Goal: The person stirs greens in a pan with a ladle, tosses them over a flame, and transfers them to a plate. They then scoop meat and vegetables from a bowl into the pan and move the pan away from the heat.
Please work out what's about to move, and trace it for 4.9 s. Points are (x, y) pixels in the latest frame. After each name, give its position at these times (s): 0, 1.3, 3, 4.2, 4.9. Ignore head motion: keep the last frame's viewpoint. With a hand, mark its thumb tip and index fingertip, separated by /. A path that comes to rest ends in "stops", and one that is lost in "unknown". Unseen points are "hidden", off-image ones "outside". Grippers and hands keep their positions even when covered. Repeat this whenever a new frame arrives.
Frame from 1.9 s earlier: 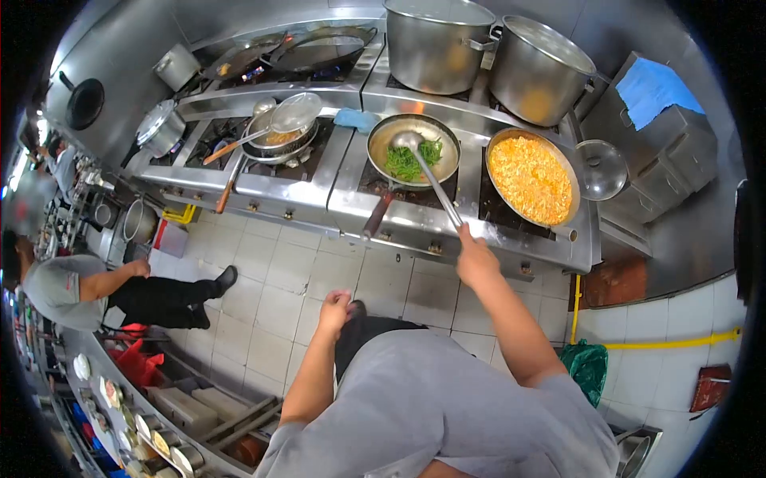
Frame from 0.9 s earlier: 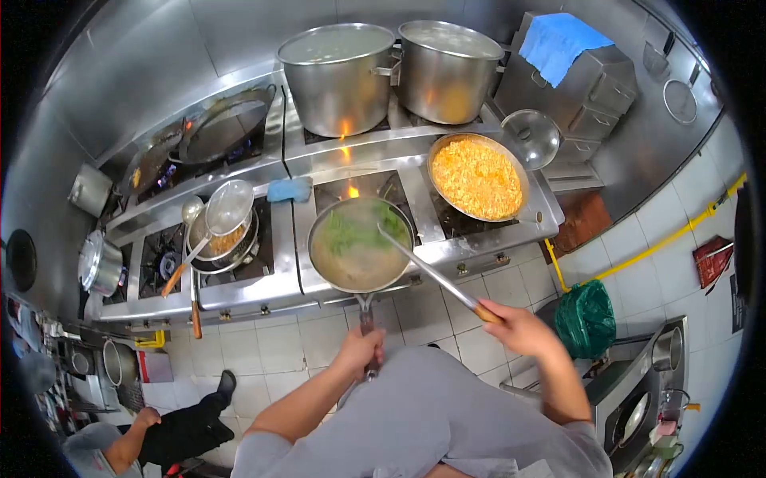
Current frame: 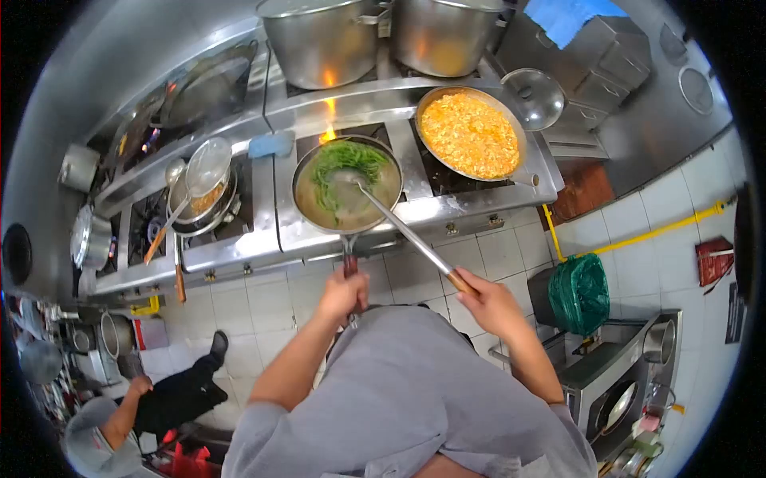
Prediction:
long metal ladle with wooden handle: (402, 228) (407, 197) (388, 185) (401, 191) (401, 191)
frying pan of greens: (347, 184) (340, 165) (347, 159) stops
left hand: (368, 271)/(363, 274) (351, 248)/(346, 253) (379, 339)/(375, 348) outside outside
right hand: (460, 289)/(460, 263) (482, 252)/(477, 226) (442, 251)/(434, 220) (506, 380)/(506, 367) (578, 376)/(579, 372)

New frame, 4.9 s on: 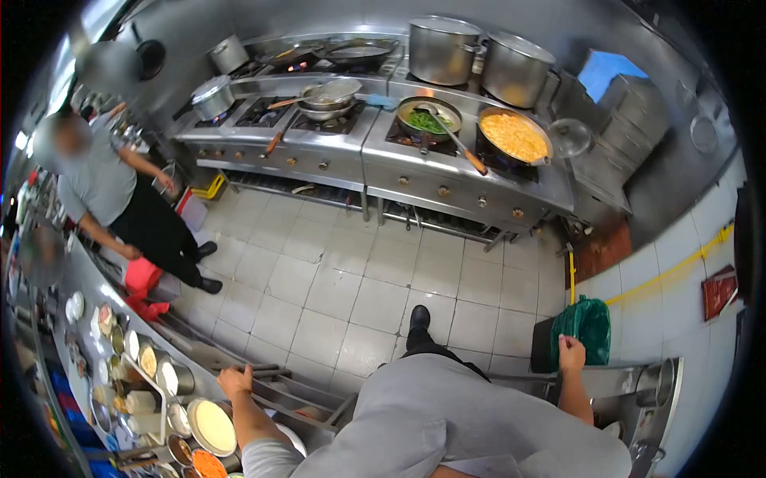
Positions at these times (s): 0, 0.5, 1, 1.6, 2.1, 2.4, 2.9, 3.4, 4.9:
left hand: (248, 363)/(241, 369) (250, 365)/(243, 370) (251, 366)/(242, 371) (252, 365)/(242, 370) (252, 365)/(241, 371) (253, 366)/(243, 371) (252, 366)/(242, 371) (253, 366)/(241, 371) (285, 363)/(282, 355)
right hand: (563, 333)/(565, 338) (563, 335)/(565, 342) (563, 334)/(565, 343) (564, 334)/(565, 341) (563, 334)/(565, 340) (564, 333)/(566, 341) (564, 333)/(566, 341) (564, 334)/(565, 341) (495, 333)/(505, 330)

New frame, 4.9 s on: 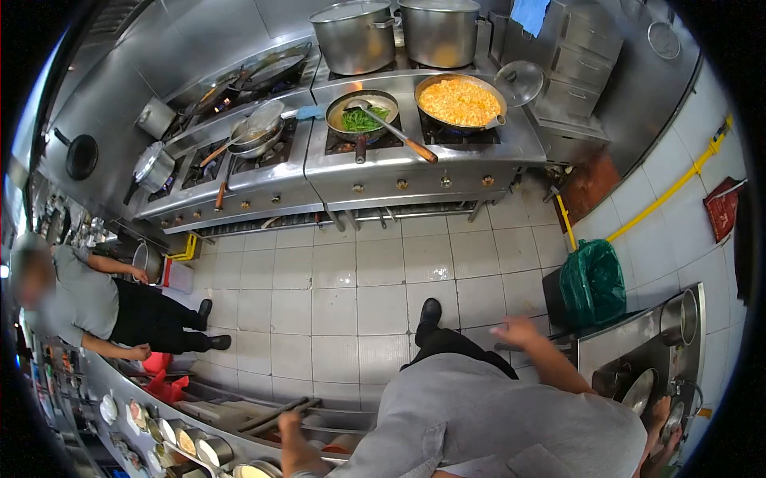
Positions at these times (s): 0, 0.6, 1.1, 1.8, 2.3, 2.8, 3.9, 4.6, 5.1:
long metal ladle with wooden handle: (394, 130) (394, 130) (394, 130) (368, 124) (370, 131) (375, 130) (386, 130) (397, 111) (380, 122)
frying pan of greens: (361, 116) (361, 116) (361, 116) (357, 112) (356, 111) (357, 109) (356, 102) (350, 96) (350, 96)
left hand: (304, 407)/(298, 399) (374, 332)/(380, 343) (337, 273)/(348, 286) (349, 131)/(358, 139) (347, 136)/(351, 141) (349, 135)/(355, 143) (348, 132)/(354, 140) (361, 181)/(363, 188) (334, 127)/(352, 133)
right hand: (492, 329)/(504, 318) (429, 287)/(431, 294) (420, 265)/(427, 265) (385, 145)/(384, 127) (380, 146)/(386, 132) (391, 144)/(394, 131) (397, 141)/(398, 125) (399, 140)/(407, 126) (390, 141)/(392, 125)

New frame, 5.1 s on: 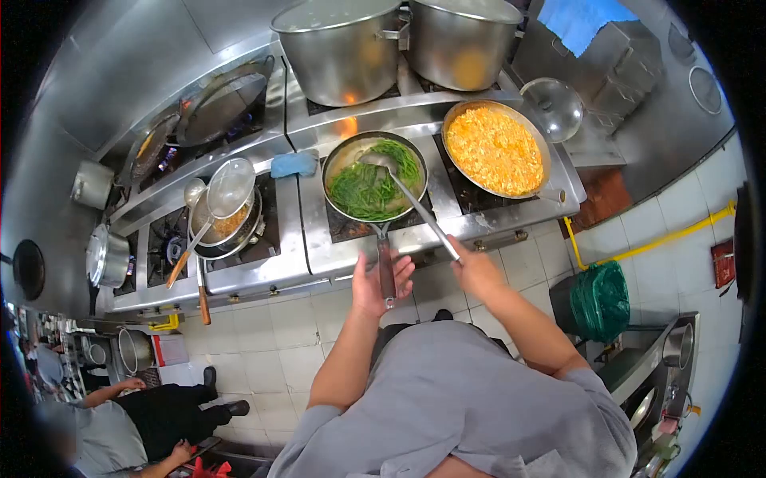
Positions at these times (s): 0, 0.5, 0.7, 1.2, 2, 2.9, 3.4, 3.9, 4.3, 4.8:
left hand: (368, 247)/(395, 253) (387, 239)/(390, 252) (394, 250)/(391, 257) (385, 354)/(371, 351) (439, 450)/(438, 449) (437, 473)/(430, 461) (441, 471)/(454, 465) (443, 470)/(457, 466) (443, 476)/(457, 471) (441, 477)/(456, 472)
right hand: (455, 264)/(452, 235) (464, 268)/(464, 239) (461, 263)/(460, 235) (481, 229)/(488, 210) (465, 395)/(468, 383) outside (445, 476)/(438, 474) stops

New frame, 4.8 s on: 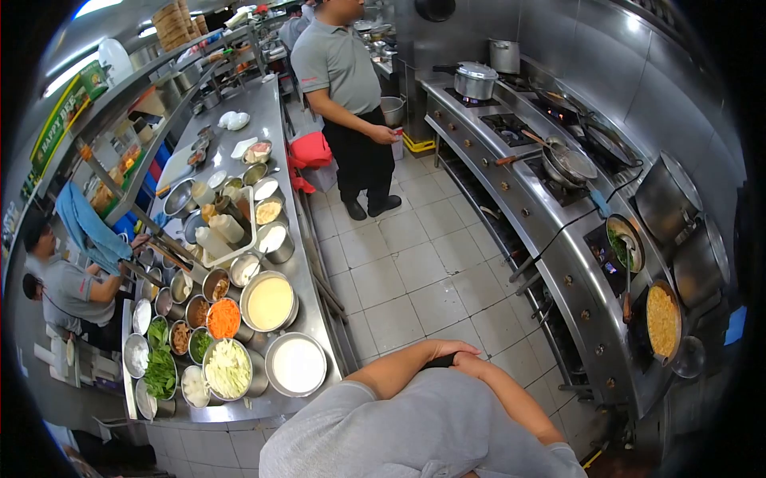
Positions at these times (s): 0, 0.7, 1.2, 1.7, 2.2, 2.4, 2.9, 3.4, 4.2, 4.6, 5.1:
left hand: (481, 349)/(481, 366) (476, 344)/(474, 361) (473, 345)/(472, 362) (472, 343)/(473, 360) (475, 346)/(473, 363) (475, 346)/(474, 363) (476, 347)/(473, 364) (476, 344)/(475, 360) (520, 328)/(515, 343) (565, 308)/(557, 324) (596, 243)/(591, 258)

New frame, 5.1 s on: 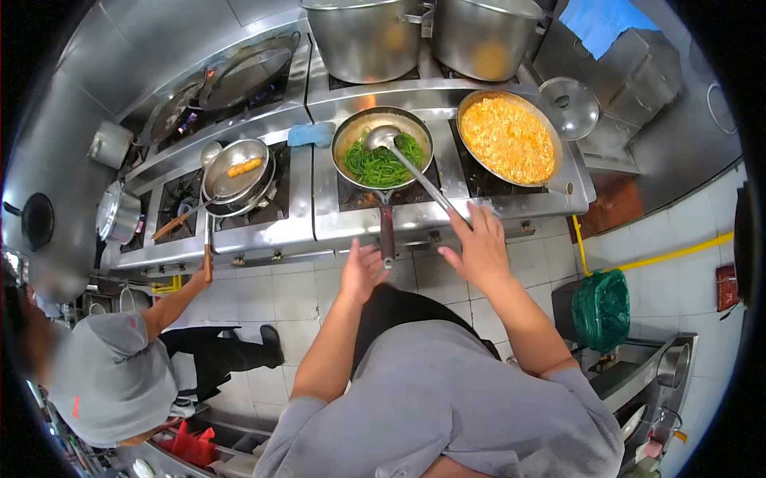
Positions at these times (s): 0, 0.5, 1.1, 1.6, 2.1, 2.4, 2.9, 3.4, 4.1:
long metal ladle with wooden handle: (423, 180) (425, 190) (433, 208) (450, 239) (456, 233) (449, 220) (438, 211) (418, 194) (458, 201)
frying pan of greens: (382, 149) (382, 149) (376, 167) (385, 183) (390, 168) (388, 179) (380, 159) (378, 154) (398, 180)
left hand: (358, 241)/(374, 248) (381, 211)/(386, 221) (387, 242)/(382, 248) (388, 270)/(383, 272) (394, 253)/(391, 252) (400, 265)/(396, 265) (402, 237)/(395, 238) (380, 227)/(374, 229) (418, 272)/(412, 270)
right hand: (446, 244)/(450, 210) (470, 244)/(463, 214) (468, 264)/(466, 231) (507, 281)/(498, 253) (503, 276)/(495, 247) (493, 270)/(490, 240) (466, 277)/(470, 249) (467, 233)/(455, 203) (515, 256)/(510, 230)

